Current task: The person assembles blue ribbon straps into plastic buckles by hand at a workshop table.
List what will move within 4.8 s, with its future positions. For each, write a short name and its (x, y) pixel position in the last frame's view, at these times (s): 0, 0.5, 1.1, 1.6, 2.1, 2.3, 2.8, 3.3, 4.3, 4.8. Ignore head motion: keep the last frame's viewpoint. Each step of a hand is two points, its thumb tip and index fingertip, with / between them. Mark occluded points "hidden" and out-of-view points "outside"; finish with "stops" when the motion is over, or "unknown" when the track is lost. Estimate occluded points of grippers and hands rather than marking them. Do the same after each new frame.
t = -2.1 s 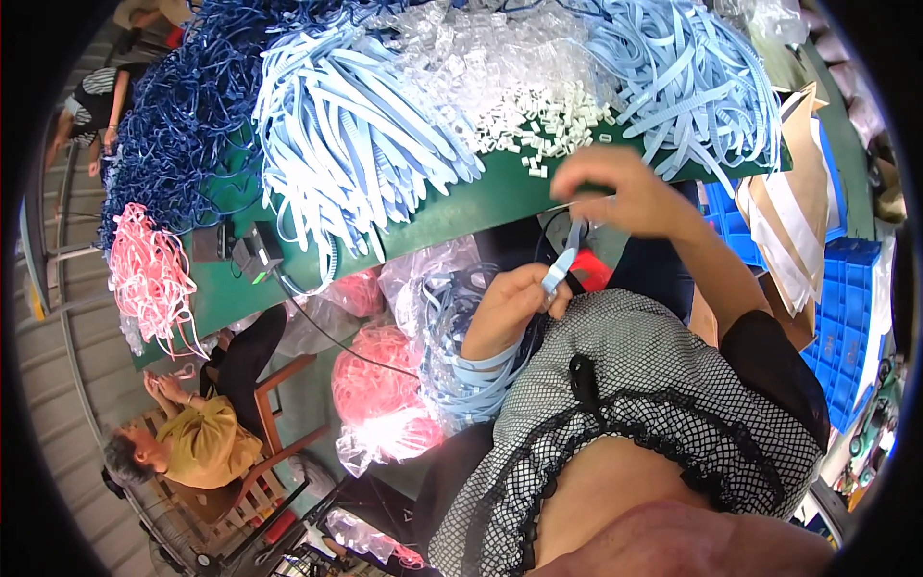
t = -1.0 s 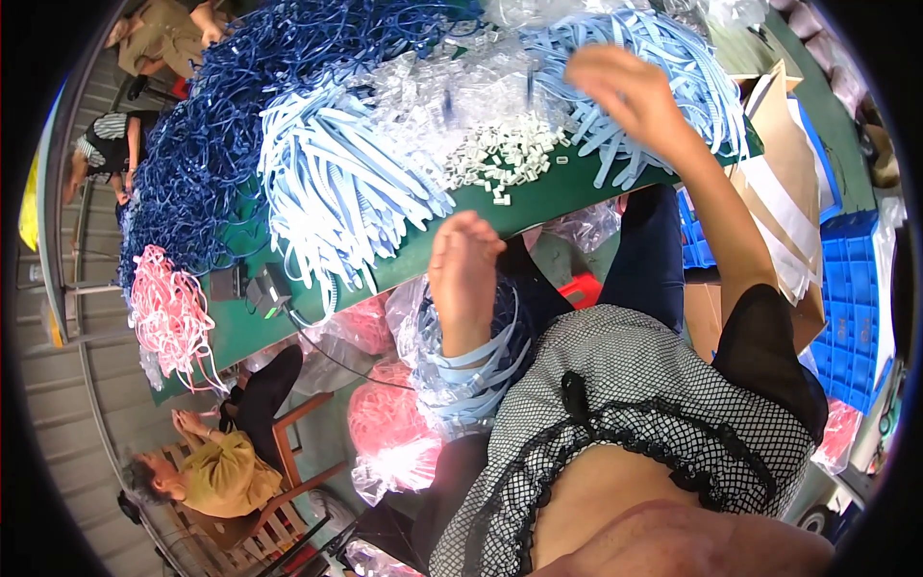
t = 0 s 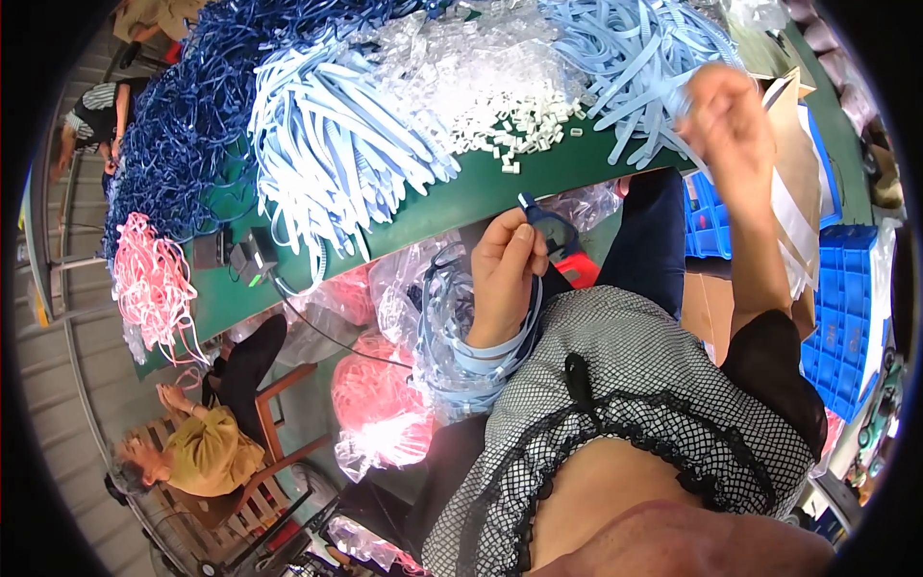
navy cord with end connectors: (548, 219) (532, 222) (564, 232) (561, 232) (567, 235) (567, 239) (596, 283) (583, 247) (569, 201) (577, 211)
light blue ribbon strap: (675, 108) (558, 238) (584, 263) (586, 266) (594, 262) (590, 264) (590, 296) (585, 225) (590, 197) (578, 187)
left hand: (526, 227)/(536, 210) (541, 248)/(536, 219) (563, 252)/(559, 228) (562, 255)/(557, 231) (568, 257)/(568, 231) (567, 258)/(567, 235) (579, 292)/(584, 280) (568, 272)/(575, 258) (543, 213)/(542, 195) (504, 189)/(496, 184)
right hand: (689, 113)/(680, 98) (568, 235)/(557, 232) (582, 236)/(574, 242) (580, 237)/(575, 244) (584, 235)/(575, 244) (587, 242)/(579, 251) (602, 270)/(596, 271) (592, 199)/(573, 214) (586, 176)/(578, 180) (576, 190)/(571, 192)

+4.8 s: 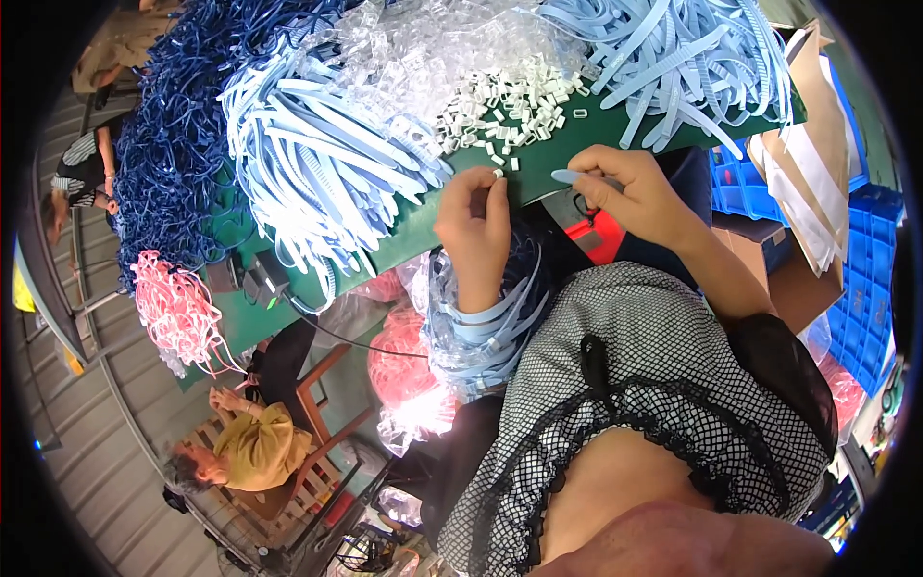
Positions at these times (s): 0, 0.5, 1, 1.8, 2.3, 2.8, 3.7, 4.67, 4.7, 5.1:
navy cord with end connectors: (583, 206) hidden hidden hidden (588, 232) hidden hidden hidden hidden hidden
light blue ribbon strap: (581, 179) (575, 205) (579, 216) (553, 189) (564, 173) (549, 207) (565, 228) (577, 243) (577, 245) (578, 254)
small white plastic loop: (499, 173) (534, 205) (542, 216) (551, 188) (568, 169) hidden hidden (567, 246) (567, 247) (566, 260)
clear plastic buckle: hidden hidden hidden hidden (410, 146) (525, 224) (541, 238) (545, 270) (545, 271) (543, 263)
left hand: (501, 185)/(493, 182) (538, 218)/(527, 202) (545, 229)/(535, 211) (505, 193)/(501, 201) (423, 145)/(400, 139) (496, 216)/(526, 209) (513, 235)/(540, 227) (534, 251)/(544, 251) (536, 253)/(545, 255) (556, 266)/(552, 267)
right hand: (579, 184)/(575, 185) (565, 209)/(565, 199) (572, 222)/(579, 213) (548, 201)/(548, 179) (562, 178)/(559, 166) (567, 213)/(553, 198) (559, 237)/(550, 221) (571, 259)/(562, 240) (572, 259)/(562, 241) (572, 269)/(562, 254)

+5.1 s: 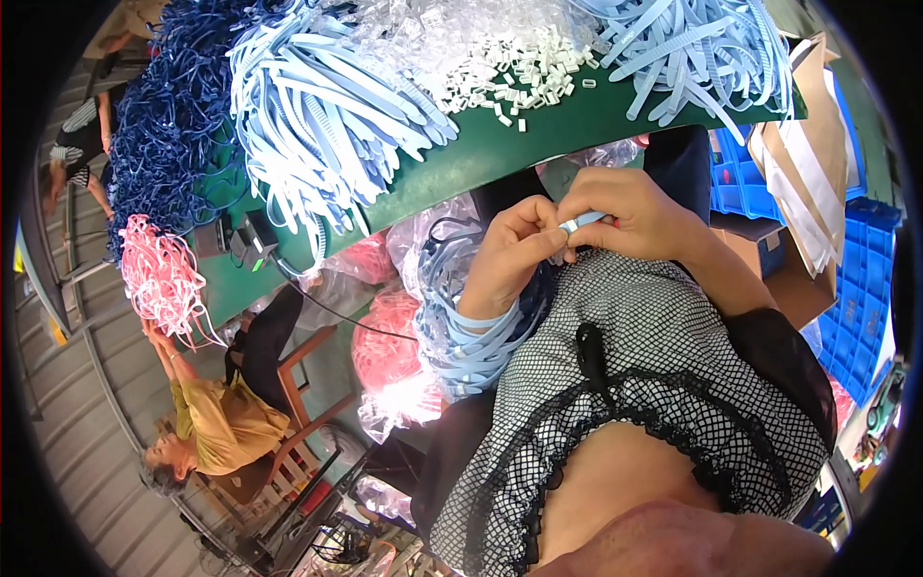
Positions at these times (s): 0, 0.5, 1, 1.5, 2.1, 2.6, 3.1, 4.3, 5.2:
navy cord with end connectors: hidden (554, 178) (553, 180) (556, 193) (554, 188) (558, 197) (604, 217) (494, 220) (446, 228)
light blue ribbon strap: (584, 221) (561, 210) (567, 226) (571, 215) (568, 211) (562, 214) (501, 220) (517, 258) hidden
small white plastic loop: (571, 226) (563, 211) (564, 227) (565, 220) (564, 213) (553, 220) (430, 232) hidden hidden
clear plastic buckle: (547, 227) (544, 220) (545, 236) (555, 224) (544, 224) (539, 230) (411, 241) (493, 290) hidden
left hand: (560, 231)/(556, 234) (563, 221)/(558, 200) (576, 233)/(562, 219) (547, 223)/(562, 225) (527, 220)/(544, 217) (521, 234)/(530, 221) (395, 254)/(387, 239) (451, 244)/(472, 204) (452, 245)/(449, 211)
right hand: (576, 236)/(567, 219) (576, 208)/(582, 202) (582, 214)/(586, 215) (585, 198)/(585, 208) (588, 191)/(587, 201) (570, 215)/(567, 189) (590, 229)/(588, 207) (385, 171)/(368, 169) (498, 237)/(488, 229)

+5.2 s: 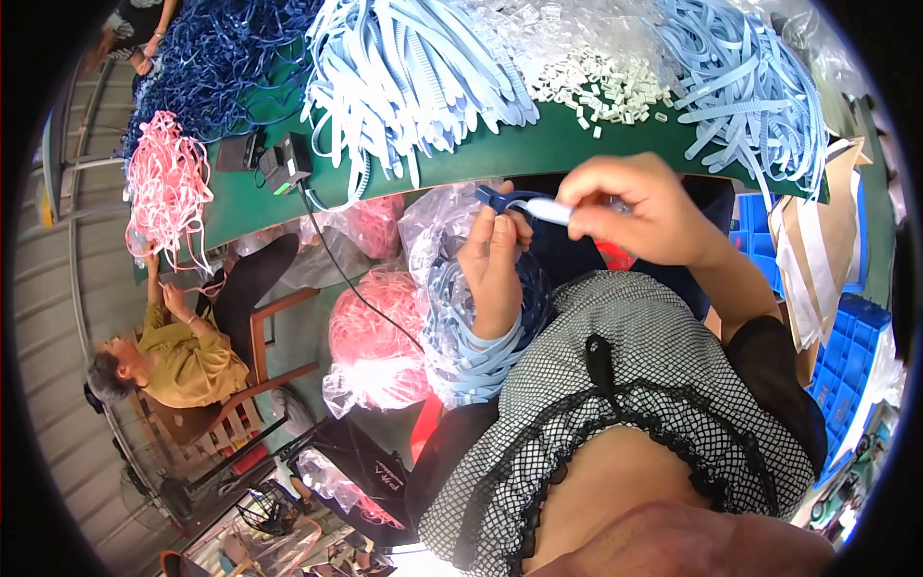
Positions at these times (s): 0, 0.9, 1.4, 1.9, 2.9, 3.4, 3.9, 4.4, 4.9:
navy cord with end connectors: (505, 199) (599, 215) (632, 246) (643, 257) (625, 176) hidden hidden hidden hidden
light blue ribbon strap: hidden hidden (581, 216) (599, 224) hidden hidden hidden hidden hidden
light blue ribbon strap: (551, 212) (629, 261) (625, 265) (668, 209) (657, 180) (638, 177) (642, 201) (645, 202) (657, 224)
small white plastic loop: hidden hidden hidden hidden (588, 137) (606, 161) (623, 193) (651, 204) (648, 220)
clear plastic buckle: hidden hidden hidden hidden hidden (561, 172) (576, 204) (571, 204) (642, 186)
left hand: (508, 216)/(510, 186) (597, 233)/(601, 204) (621, 267)/(626, 255) (625, 274)/(633, 266) (592, 146)/(587, 136) (601, 162)/(602, 163) (618, 196)/(619, 191) (605, 189)/(612, 189) (631, 194)/(640, 173)
right hand: (575, 211)/(568, 201) (623, 216)/(612, 219) (642, 232)/(639, 229) (708, 147)/(686, 155) (674, 186)/(671, 186) (646, 182)/(646, 181) (633, 205)/(632, 190) (647, 214)/(651, 196) (640, 239)/(640, 215)

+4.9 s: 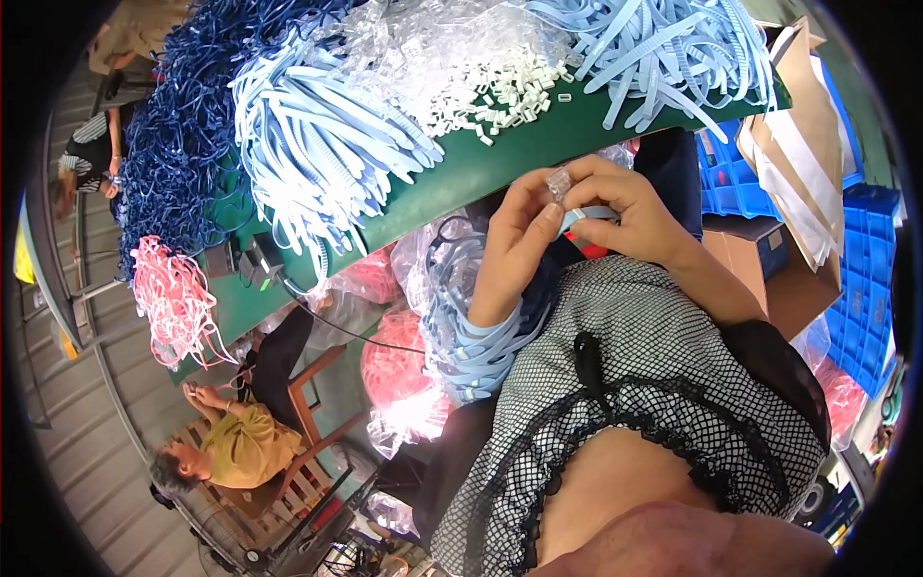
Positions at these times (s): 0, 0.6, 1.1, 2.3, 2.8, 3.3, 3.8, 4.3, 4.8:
navy cord with end connectors: hidden hidden hidden hidden (563, 177) hidden hidden hidden (531, 201)
light blue ribbon strap: (588, 215) (586, 201) (584, 208) (583, 231) (578, 221) (563, 229) (573, 220) (574, 215) (558, 229)
small white plastic loop: (578, 213) hidden hidden (575, 232) (571, 226) (568, 226) (568, 224) (568, 220) (554, 233)
clear plastic buckle: (558, 183) (571, 202) (563, 206) (558, 254) (552, 245) (546, 237) (557, 231) (554, 233) (543, 247)
left hand: (544, 199)/(556, 168) (551, 199)/(571, 208) (542, 199)/(563, 214) (551, 236)/(555, 241) (563, 233)/(576, 228) (575, 233)/(560, 213) (551, 232)/(564, 223) (544, 234)/(560, 234) (529, 251)/(549, 250)
right hand: (577, 235)/(567, 212) (592, 211)/(581, 189) (581, 216)/(570, 199) (580, 246)/(574, 225) (580, 227)/(575, 206) (580, 215)/(587, 213) (588, 207)/(589, 209) (573, 220)/(572, 200) (561, 244)/(550, 226)

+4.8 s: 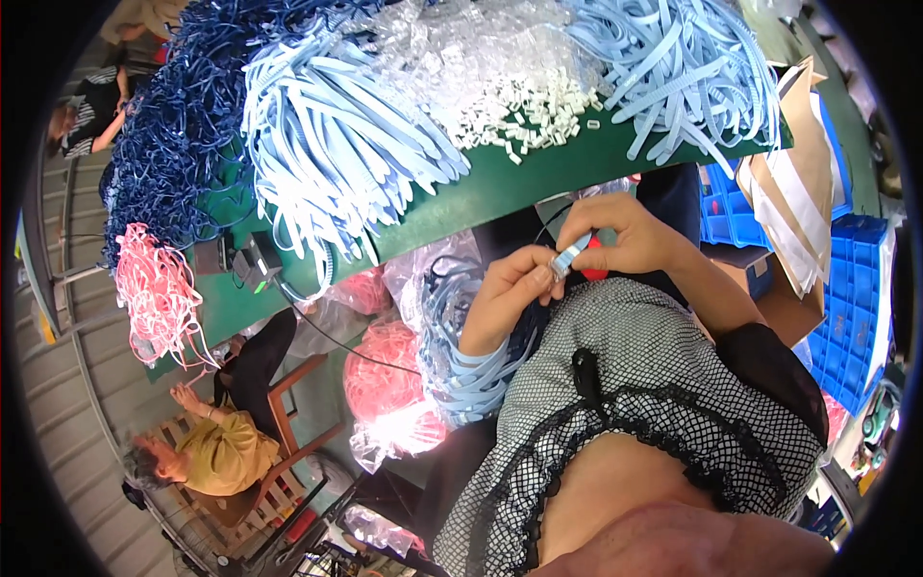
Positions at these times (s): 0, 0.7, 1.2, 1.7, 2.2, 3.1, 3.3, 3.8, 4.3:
navy cord with end connectors: hidden outside (507, 211) (594, 195) (588, 219) (544, 200) (561, 207) (549, 219) (572, 230)
light blue ribbon strap: hidden hidden hidden hidden hidden (576, 234) (584, 242) (583, 249) (598, 255)
left hand: (548, 269)/(563, 269) (418, 429)/(423, 443) (488, 219)/(503, 176) (553, 230)/(585, 205) (561, 237)/(581, 217) (549, 222)/(561, 203) (565, 233)/(568, 208) (557, 242)/(558, 213) (574, 254)/(575, 223)
right hand: (578, 264)/(568, 246) outside (590, 182)/(568, 171) (589, 275)/(575, 269) (625, 57)/(623, 51) (614, 258)/(602, 242) (594, 249)/(582, 231) (592, 243)/(578, 243) (597, 241)/(587, 247)

